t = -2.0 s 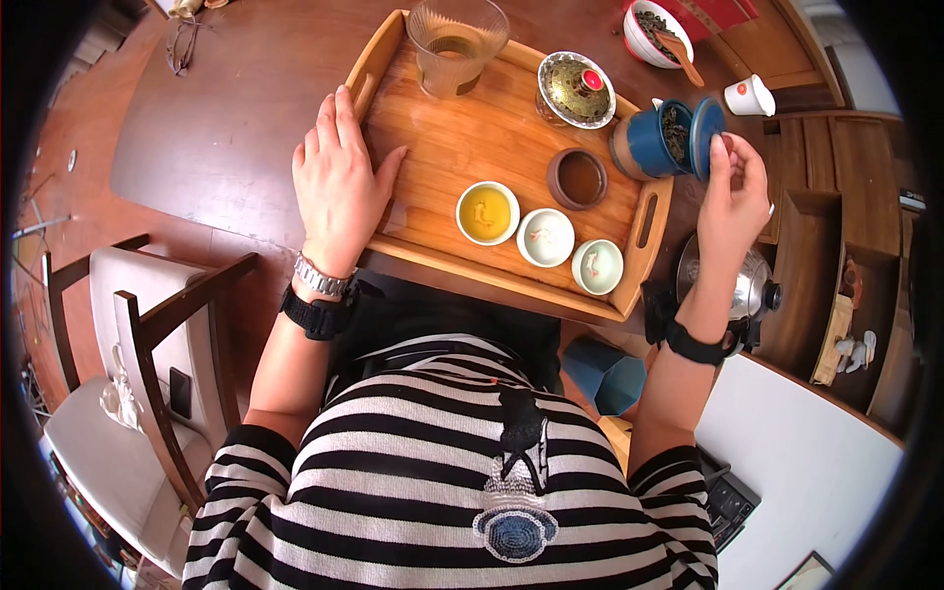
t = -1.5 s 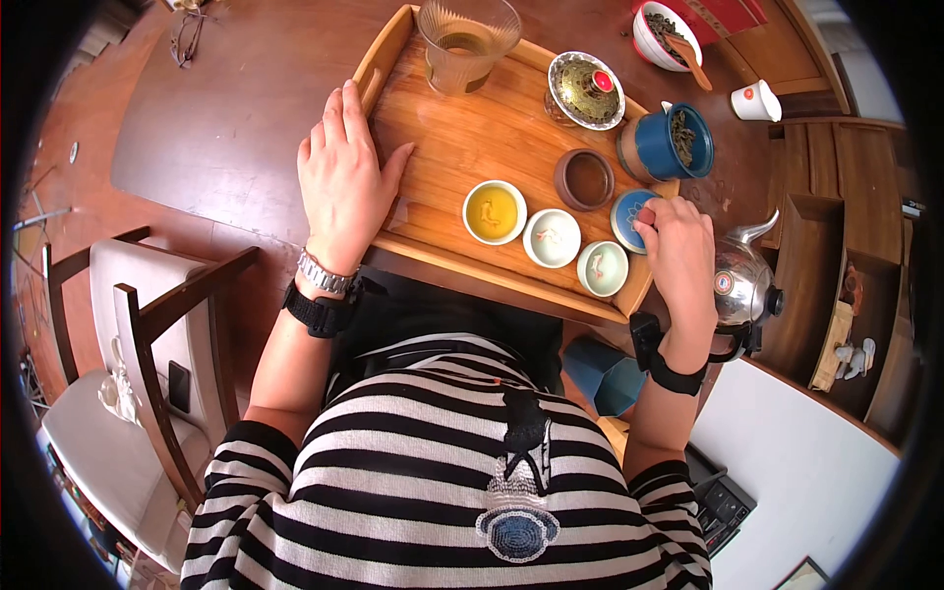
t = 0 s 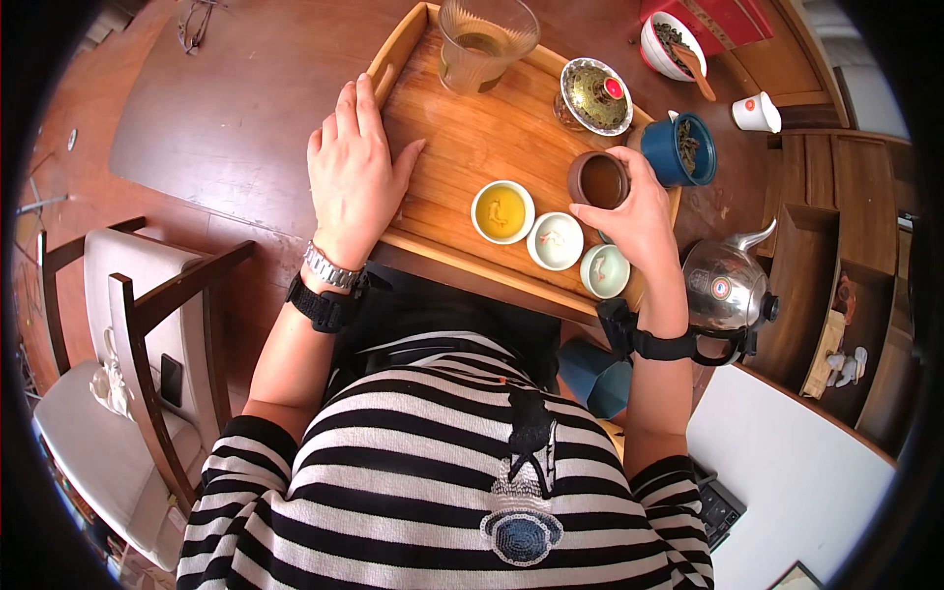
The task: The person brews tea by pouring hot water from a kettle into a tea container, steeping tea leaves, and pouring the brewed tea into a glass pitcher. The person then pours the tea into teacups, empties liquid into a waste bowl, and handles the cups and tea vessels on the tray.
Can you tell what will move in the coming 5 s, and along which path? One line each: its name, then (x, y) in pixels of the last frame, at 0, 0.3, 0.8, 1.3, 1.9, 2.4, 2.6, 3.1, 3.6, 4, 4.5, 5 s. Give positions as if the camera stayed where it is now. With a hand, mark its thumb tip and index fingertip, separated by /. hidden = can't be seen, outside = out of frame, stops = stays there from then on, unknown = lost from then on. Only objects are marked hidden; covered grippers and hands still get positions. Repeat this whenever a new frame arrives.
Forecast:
brown clay teacup: (599, 181) (641, 192) (735, 178) (709, 155) (613, 196) (577, 179) stops
pale green teacup: (503, 212) (503, 212) (503, 212) (503, 212) (503, 212) (503, 212) (503, 212) (499, 212) (682, 176) (729, 163) (732, 156) (557, 206)
right hand: (579, 207)/(611, 153) (613, 212)/(653, 164) (712, 182)/(745, 157) (715, 183)/(715, 120) (589, 208)/(636, 165) (550, 190)/(600, 156) (538, 196)/(600, 152) (489, 243)/(515, 172) (655, 184)/(699, 145) (712, 170)/(751, 142) (724, 177)/(741, 125) (536, 227)/(578, 163)

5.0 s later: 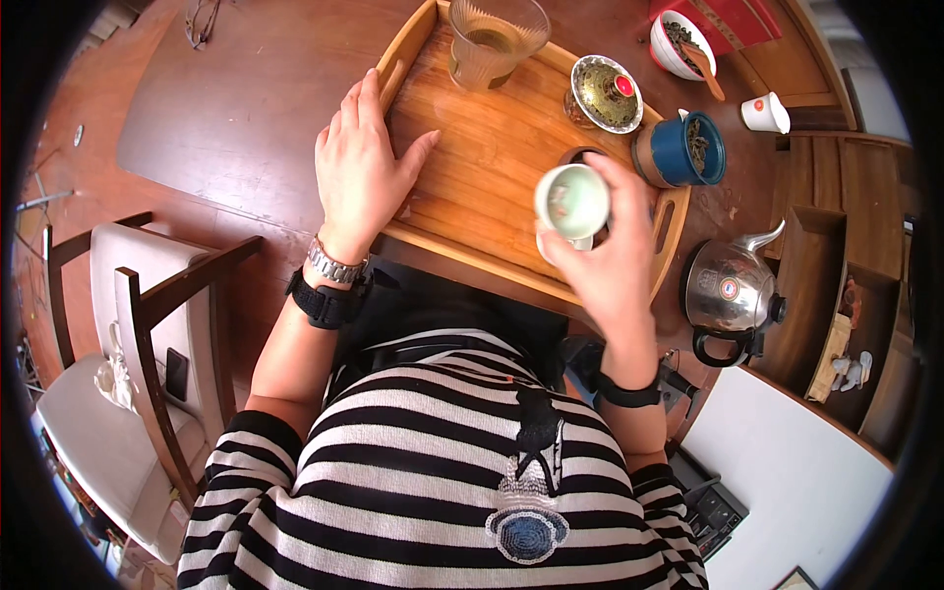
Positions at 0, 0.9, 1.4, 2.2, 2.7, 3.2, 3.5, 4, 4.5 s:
pale green teacup: (572, 202) (509, 202) (509, 202) (509, 202) (497, 196) (487, 190) (485, 188) (487, 190) (495, 212)
left hand: (426, 134)/(370, 70) (387, 87)/(383, 87) (368, 82)/(381, 87) (375, 86)/(358, 83) (569, 251)/(568, 200) (564, 268)/(567, 205) (552, 269)/(549, 212) (553, 276)/(549, 205) (492, 171)/(466, 131)
right hand: (552, 223)/(595, 160) (526, 234)/(564, 181) (606, 263)/(634, 243) (605, 273)/(633, 251) (603, 273)/(634, 253) (602, 272)/(632, 254) (601, 271)/(633, 254) (640, 226)/(654, 207) (650, 220)/(660, 210)

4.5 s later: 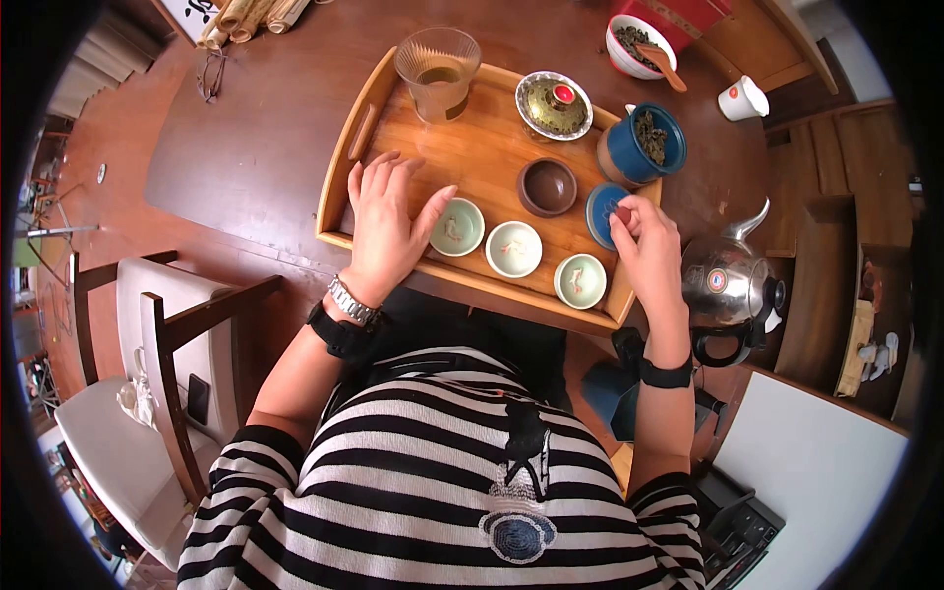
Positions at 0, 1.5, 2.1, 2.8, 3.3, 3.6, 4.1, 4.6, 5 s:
blue teapot lid with red knob: (609, 215) (661, 130) (646, 134) (646, 131) (657, 136) (656, 133) (641, 100) (597, 91) (590, 89)
blue and brown ceramic teapot: (640, 146) (640, 146) (636, 148) (637, 146) (641, 149) (638, 150) (633, 134) (619, 140) (621, 137)
patterned gaiwan lid with red knob: (555, 103) (555, 103) (560, 109) (573, 134) (594, 234) (613, 230) (624, 225) (629, 249) (627, 257)
left hand: (446, 193)/(420, 160) (463, 200)/(437, 169) (568, 115)/(559, 83) (580, 114)/(583, 109) (597, 203)/(622, 183) (616, 195)/(606, 151) (621, 189)/(609, 147) (612, 220)/(622, 168) (608, 224)/(617, 176)
right hand: (613, 220)/(622, 209) (626, 135)/(672, 93) (619, 150)/(652, 105) (619, 149)/(657, 104) (619, 160)/(663, 122) (622, 150)/(661, 116) (616, 137)/(638, 82) (585, 126)/(597, 79) (578, 120)/(588, 76)

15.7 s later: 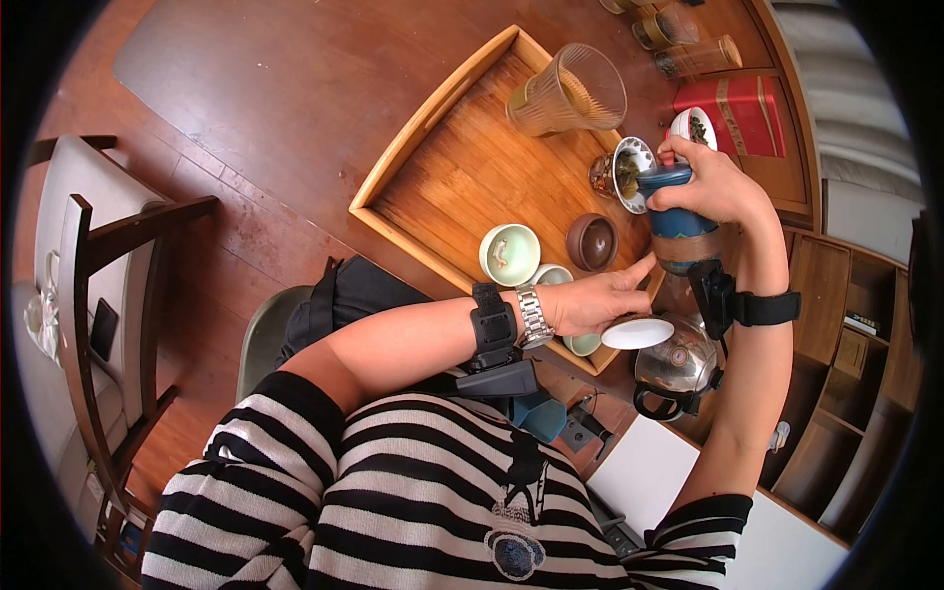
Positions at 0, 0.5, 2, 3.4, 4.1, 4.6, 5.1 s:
blue teapot lid with red knob: (665, 174) (665, 175) (661, 174) (696, 238) (689, 245) stops
blue and brown ceramic teapot: (681, 227) (681, 228) (679, 226) (676, 249) (673, 250) (678, 260) (678, 260)
patterned gaiwan lid with red knob: (639, 333) (639, 332) (638, 333) (624, 321) (619, 336) (673, 203) (648, 187)
left hand: (649, 306)/(656, 256) (653, 308)/(660, 254) (650, 306)/(654, 255) (636, 306)/(653, 246) (633, 324)/(654, 265) (673, 195)/(726, 142) (644, 182)/(695, 145)
right hand: (656, 205)/(664, 162) (655, 205)/(663, 163) (653, 205)/(661, 161) (668, 243)/(706, 226) (659, 254)/(704, 238) (655, 322)/(687, 318) (629, 335)/(659, 332)

